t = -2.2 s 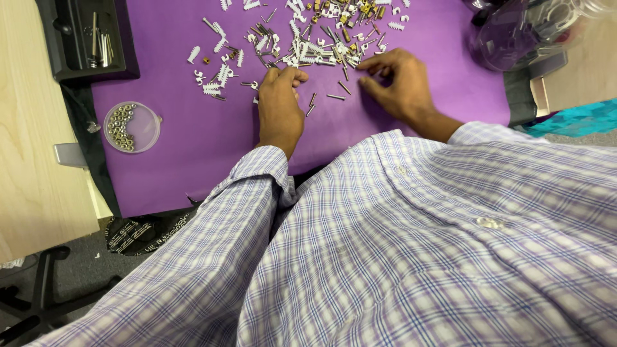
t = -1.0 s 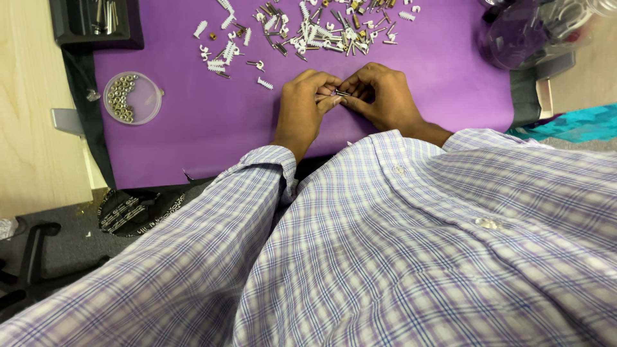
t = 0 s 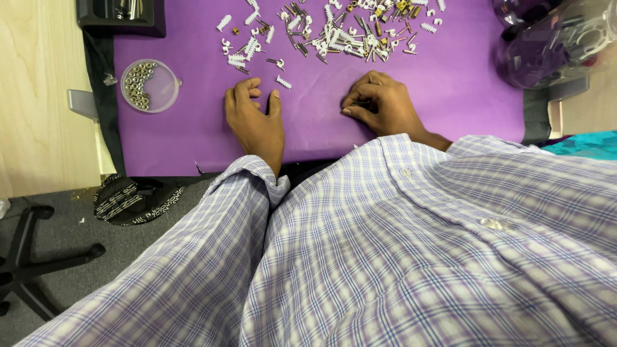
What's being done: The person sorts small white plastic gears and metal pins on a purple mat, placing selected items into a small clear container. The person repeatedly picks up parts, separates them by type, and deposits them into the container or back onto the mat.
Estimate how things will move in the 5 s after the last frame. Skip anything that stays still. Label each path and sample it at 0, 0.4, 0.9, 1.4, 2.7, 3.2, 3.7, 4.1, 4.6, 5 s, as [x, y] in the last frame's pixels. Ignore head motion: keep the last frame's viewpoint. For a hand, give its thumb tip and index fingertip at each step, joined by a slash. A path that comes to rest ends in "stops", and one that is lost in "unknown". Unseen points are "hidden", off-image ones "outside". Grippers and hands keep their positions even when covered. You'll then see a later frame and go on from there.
bunch of metal pins: [396, 97] [433, 93] [445, 87] [463, 79] stops
thick silver pin: hidden hidden hidden hidden hidden [369, 61] [369, 61] [369, 61] [376, 48] [433, 73]
thin metal pin: hidden hidden hidden hidden hidden [366, 90] [398, 81] [425, 73] hidden hidden
thin metal pin: hidden hidden hidden hidden hidden hidden hidden [366, 91] [408, 77] [443, 65]
left hand: [276, 97]/[257, 84] [299, 94]/[287, 77] [286, 64]/[288, 46] [276, 61]/[277, 43] [286, 59]/[301, 31] [283, 65]/[276, 65] [319, 56]/[305, 52] [369, 72]/[363, 73] [361, 64]/[357, 53] [416, 82]/[409, 76]
right hand: [345, 113]/[347, 106] [412, 90]/[419, 85] [403, 79]/[397, 69] [380, 85]/[372, 81] [353, 82]/[354, 71] [370, 95]/[372, 87] [425, 79]/[435, 79] [376, 108]/[388, 87] [403, 77]/[408, 71] [434, 76]/[456, 60]

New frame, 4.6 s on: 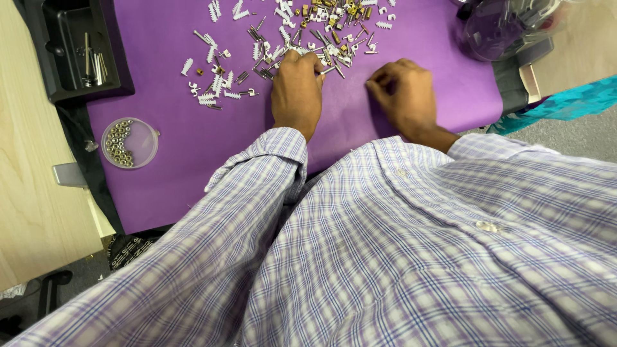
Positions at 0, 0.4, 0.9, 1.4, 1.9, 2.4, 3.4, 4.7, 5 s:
thick silver pin: [328, 69] [388, 85] [401, 58] [416, 69] [443, 87] [443, 87] [402, 82] stops
thin metal pin: [373, 84] [405, 67] hidden hidden hidden hidden hidden hidden hidden
left hand: [324, 79]/[318, 69] [382, 88]/[374, 82] [354, 85]/[353, 69] [325, 59]/[326, 42] [309, 71]/[301, 53] [276, 66]/[270, 59] [288, 58]/[283, 57] [247, 69]/[242, 57] [258, 52]/[253, 51]
right hand: [368, 84]/[373, 77] [399, 79]/[418, 60] [397, 80]/[402, 70] [386, 63]/[386, 54] [348, 77]/[343, 63] [347, 70]/[353, 66] [396, 82]/[407, 65] [299, 80]/[303, 69] [296, 83]/[299, 80]

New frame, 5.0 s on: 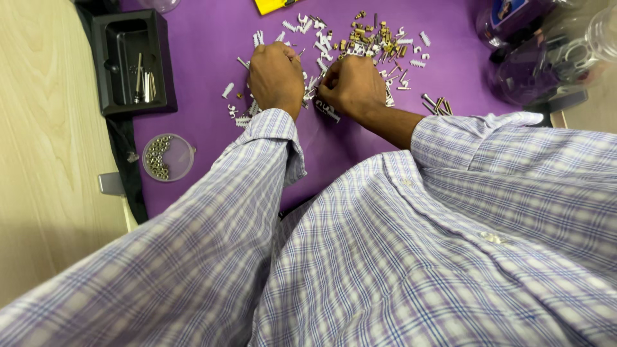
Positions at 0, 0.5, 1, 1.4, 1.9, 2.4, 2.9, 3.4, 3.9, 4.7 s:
thin metal pin: hidden hidden hidden hidden hidden [394, 89] [408, 97] [441, 84] [439, 90] hidden
left hand: [295, 58]/[291, 57] [292, 36]/[292, 39] [277, 52]/[279, 52] [284, 55]/[279, 57] [279, 51]/[273, 46] [381, 97]/[383, 81] [408, 100]/[409, 94] [394, 113]/[393, 103] [387, 116]/[389, 107] [301, 104]/[286, 83]
right hand: [328, 88]/[330, 85] [410, 78]/[415, 79] [426, 86]/[428, 82] [379, 102]/[376, 97] [385, 102]/[381, 98] [402, 93]/[394, 98] [419, 99]/[411, 99] [442, 89]/[448, 82] [436, 100]/[444, 88] [371, 107]/[381, 71]

